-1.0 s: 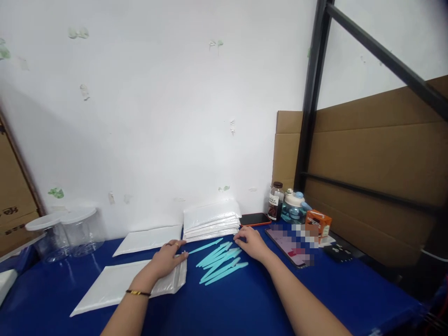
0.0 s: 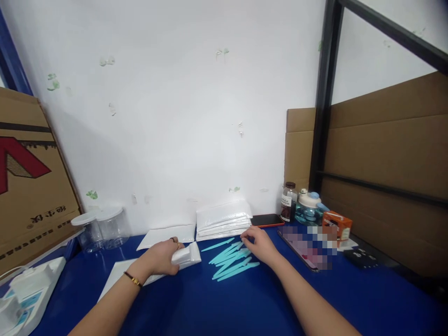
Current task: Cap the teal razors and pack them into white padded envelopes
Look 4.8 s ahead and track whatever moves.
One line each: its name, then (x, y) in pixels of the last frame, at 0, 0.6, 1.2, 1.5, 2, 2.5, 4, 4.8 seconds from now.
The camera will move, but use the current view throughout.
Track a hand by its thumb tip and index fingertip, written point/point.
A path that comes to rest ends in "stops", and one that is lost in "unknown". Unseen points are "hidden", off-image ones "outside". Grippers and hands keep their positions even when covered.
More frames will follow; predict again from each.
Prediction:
white padded envelope: (146, 268) (177, 215) (131, 274) stops
bunch of teal razors: (232, 260) (232, 260) (232, 260) (237, 253) (249, 283) (230, 271) (215, 279) (215, 279)
left hand: (175, 269)/(182, 258) (214, 251)/(210, 241) (209, 260)/(200, 235) (245, 257)/(229, 239) (255, 296)/(246, 264) (235, 283)/(229, 256) (216, 251)/(216, 253) (217, 257)/(216, 258)
right hand: (244, 239)/(242, 241) (246, 241)/(243, 239) (256, 240)/(254, 239) (256, 242)/(255, 242) (243, 245)/(242, 245) (243, 245)/(241, 245) (232, 251)/(230, 250) (226, 257)/(227, 256)

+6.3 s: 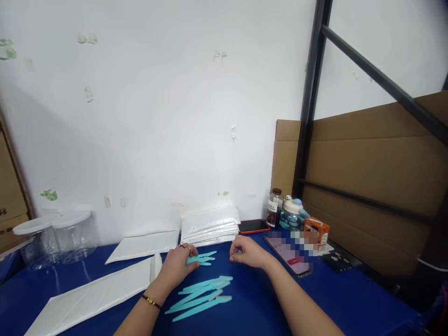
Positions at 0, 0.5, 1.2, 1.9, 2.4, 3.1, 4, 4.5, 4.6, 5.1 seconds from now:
bunch of teal razors: (202, 296) (202, 296) (202, 296) (202, 296) (202, 296) (202, 296) (202, 296) (198, 263) (198, 262) (199, 290)
teal razor: (203, 308) (203, 308) (203, 308) (203, 308) (203, 308) (203, 308) (199, 280) (198, 285) (198, 285) hidden
left hand: (197, 264)/(197, 259) (196, 265)/(195, 268) (198, 270)/(196, 273) (204, 275)/(203, 274) (202, 293)/(199, 283) (196, 271)/(195, 263) (192, 283)/(189, 283) (192, 258)/(195, 251) (195, 260)/(197, 252) (198, 273)/(201, 274)
right hand: (233, 262)/(233, 257) (235, 259)/(234, 259) (223, 268)/(224, 266) (223, 276)/(223, 272) (221, 284)/(222, 277) (237, 254)/(238, 251) (244, 256)/(246, 257) (249, 242)/(246, 246) (248, 242)/(246, 246) (243, 252)/(240, 251)

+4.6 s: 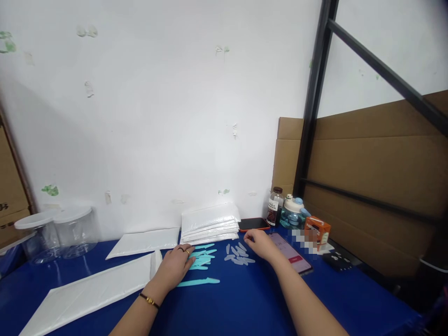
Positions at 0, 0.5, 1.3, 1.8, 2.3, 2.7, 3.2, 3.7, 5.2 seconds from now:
bunch of teal razors: (197, 259) (193, 290) stops
teal razor: hidden (210, 271) (207, 255) (208, 255) (202, 258) hidden hidden hidden hidden
clear razor cap: hidden (240, 247) (223, 249) (218, 253) hidden hidden hidden hidden hidden
clear razor cap: hidden hidden hidden hidden hidden (225, 254) (218, 252) (213, 255) hidden
left hand: (194, 257)/(197, 249) (198, 270)/(201, 270) (198, 256)/(197, 260) (200, 256)/(200, 260) (196, 267)/(196, 263) (199, 258)/(197, 261) (203, 251)/(198, 262) (203, 259)/(205, 260) (200, 253)/(198, 265)
right hand: (248, 240)/(246, 244) (243, 250)/(240, 249) (224, 252)/(224, 250) (220, 254)/(219, 253) (240, 267)/(239, 263) (231, 257)/(230, 257) (224, 251)/(219, 253) (218, 255)/(214, 256) (226, 247)/(224, 249)

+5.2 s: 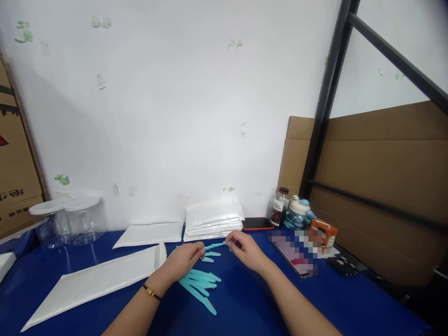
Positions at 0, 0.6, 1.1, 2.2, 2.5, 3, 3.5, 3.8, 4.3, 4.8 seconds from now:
teal razor: hidden hidden hidden hidden hidden hidden hidden (207, 275) (209, 262) (211, 265)
left hand: (204, 248)/(202, 260) (206, 251)/(203, 262) (200, 260)/(202, 255) (205, 261)/(203, 262) (207, 262)/(205, 262) (204, 261)/(203, 262) (206, 260)/(207, 255) (200, 272)/(200, 265) (202, 264)/(200, 264) (205, 263)/(204, 264)
right hand: (230, 243)/(228, 245) (224, 249)/(221, 250) (248, 261)/(248, 259) (224, 259)/(224, 258) (220, 263)/(219, 262) (224, 259)/(222, 259) (225, 254)/(223, 252) (255, 253)/(252, 252) (233, 267)/(233, 264) (226, 263)/(223, 263)

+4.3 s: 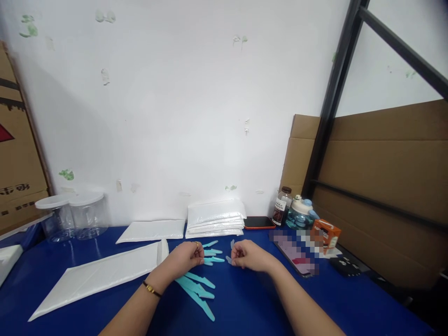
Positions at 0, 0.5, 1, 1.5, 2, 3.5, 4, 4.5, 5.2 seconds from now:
teal razor: hidden hidden hidden hidden hidden (194, 294) (194, 294) (194, 294) (205, 250)
left hand: (203, 261)/(202, 261) (206, 260)/(206, 261) (195, 274)/(197, 270) (197, 270)/(196, 272) (203, 257)/(201, 259) (204, 250)/(202, 252) (207, 253)/(205, 254) (201, 267)/(203, 257) (205, 255)/(199, 262)
right hand: (234, 265)/(234, 262) (227, 260)/(225, 260) (248, 249)/(247, 250) (241, 252)/(243, 252) (225, 260)/(227, 260) (227, 246)/(228, 247) (219, 254)/(219, 254) (234, 249)/(236, 249) (227, 246)/(226, 244)

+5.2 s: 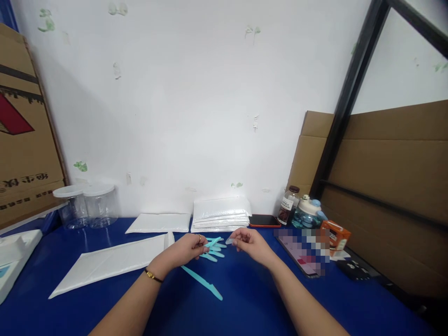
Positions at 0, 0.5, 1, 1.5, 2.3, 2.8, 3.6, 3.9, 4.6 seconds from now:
bunch of teal razors: (212, 249) (212, 249) (212, 249) (212, 249) (212, 249) (212, 249) (212, 249) (211, 249) (241, 231)
teal razor: (203, 282) (203, 282) (203, 282) (211, 261) (213, 240) (205, 238) (214, 246) hidden hidden
left hand: (211, 248)/(204, 255) (215, 252)/(207, 259) (206, 254)/(208, 244) (207, 263)/(207, 263) (213, 242)/(212, 242) (208, 233)/(208, 237) (211, 251)/(211, 244) (203, 262)/(205, 238) (232, 242)/(233, 233)
right hand: (232, 241)/(231, 239) (226, 245)/(224, 243) (237, 241)/(229, 238) (237, 244)/(238, 241) (234, 236)/(240, 236) (239, 231)/(243, 233) (226, 250)/(229, 250) (235, 243)/(233, 239) (232, 244)/(226, 229)

